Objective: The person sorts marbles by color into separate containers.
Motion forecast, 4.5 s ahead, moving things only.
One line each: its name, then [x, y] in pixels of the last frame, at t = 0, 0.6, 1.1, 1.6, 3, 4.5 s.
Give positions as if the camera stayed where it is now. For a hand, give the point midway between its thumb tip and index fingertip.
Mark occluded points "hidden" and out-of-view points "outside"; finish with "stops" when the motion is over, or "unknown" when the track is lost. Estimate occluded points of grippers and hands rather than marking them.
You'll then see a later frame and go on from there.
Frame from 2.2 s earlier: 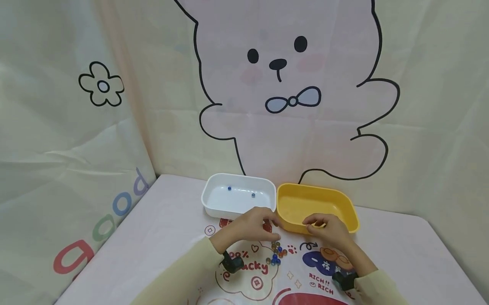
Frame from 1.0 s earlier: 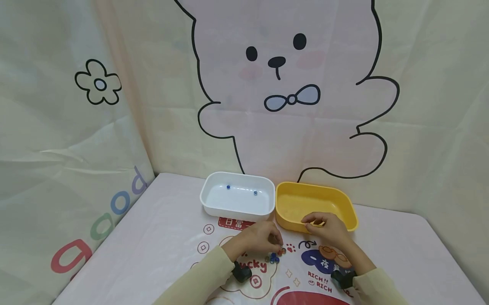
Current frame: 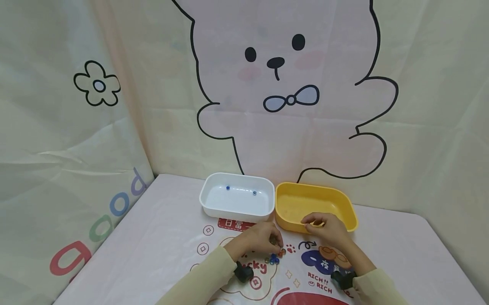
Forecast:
blue glass marble: hidden hidden [278, 246] [275, 243] [257, 203] [244, 202]
left hand: [284, 252] [284, 252] [283, 246] [280, 243] [260, 207] [247, 202]

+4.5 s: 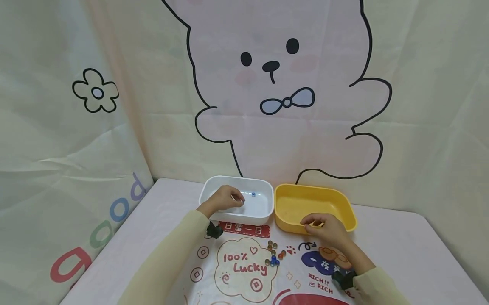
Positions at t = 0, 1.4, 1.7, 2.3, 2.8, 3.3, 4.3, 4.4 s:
left hand: [247, 204] [242, 209] [243, 208] [242, 206] [246, 205] [251, 211] [275, 257] [277, 260]

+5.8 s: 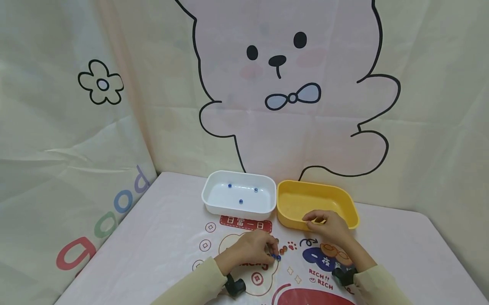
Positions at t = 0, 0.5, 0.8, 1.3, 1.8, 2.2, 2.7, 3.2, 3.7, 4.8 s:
blue glass marble: [274, 256] [274, 253] [273, 247] [265, 239] [262, 229] [256, 218] [249, 206] [241, 198] [238, 197] [236, 197]
left hand: [279, 262] [278, 255] [276, 250] [268, 242] [263, 229] [259, 219] [251, 207] [243, 198] [240, 197] [239, 200]

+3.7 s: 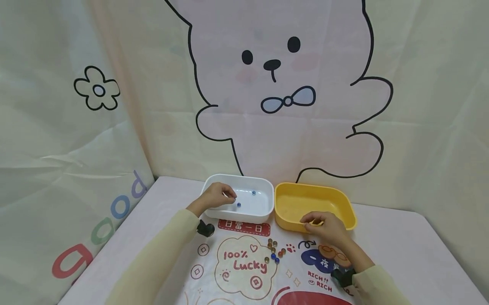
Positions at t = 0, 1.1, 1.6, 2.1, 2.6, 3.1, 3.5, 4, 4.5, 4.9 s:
blue glass marble: [235, 200] [232, 199] [232, 200] [224, 202] [224, 202] [224, 202] [224, 202] hidden hidden hidden
left hand: [238, 201] [237, 203] [237, 204] [236, 198] [235, 195] [246, 207] [251, 222] [262, 241] [277, 255] [279, 260]

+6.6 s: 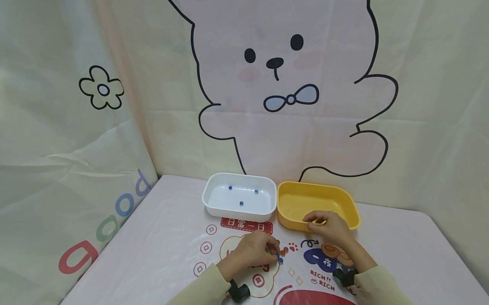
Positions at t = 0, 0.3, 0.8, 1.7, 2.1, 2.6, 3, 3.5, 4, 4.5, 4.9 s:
blue glass marble: [277, 255] [278, 255] [278, 253] [270, 227] [263, 213] [255, 202] [246, 200] [240, 200] [238, 202] stops
left hand: [282, 260] [282, 261] [281, 256] [274, 227] [267, 214] [258, 204] [249, 201] [243, 201] [241, 203] stops

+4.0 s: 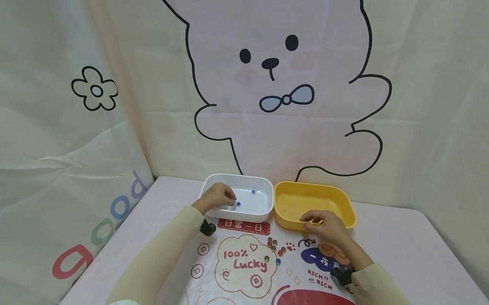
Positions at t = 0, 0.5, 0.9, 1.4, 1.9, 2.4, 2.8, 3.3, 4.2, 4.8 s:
left hand: [238, 204] [237, 205] [237, 206] [237, 206] [236, 195] [235, 199] [243, 212] [256, 229] [281, 258] [284, 264]

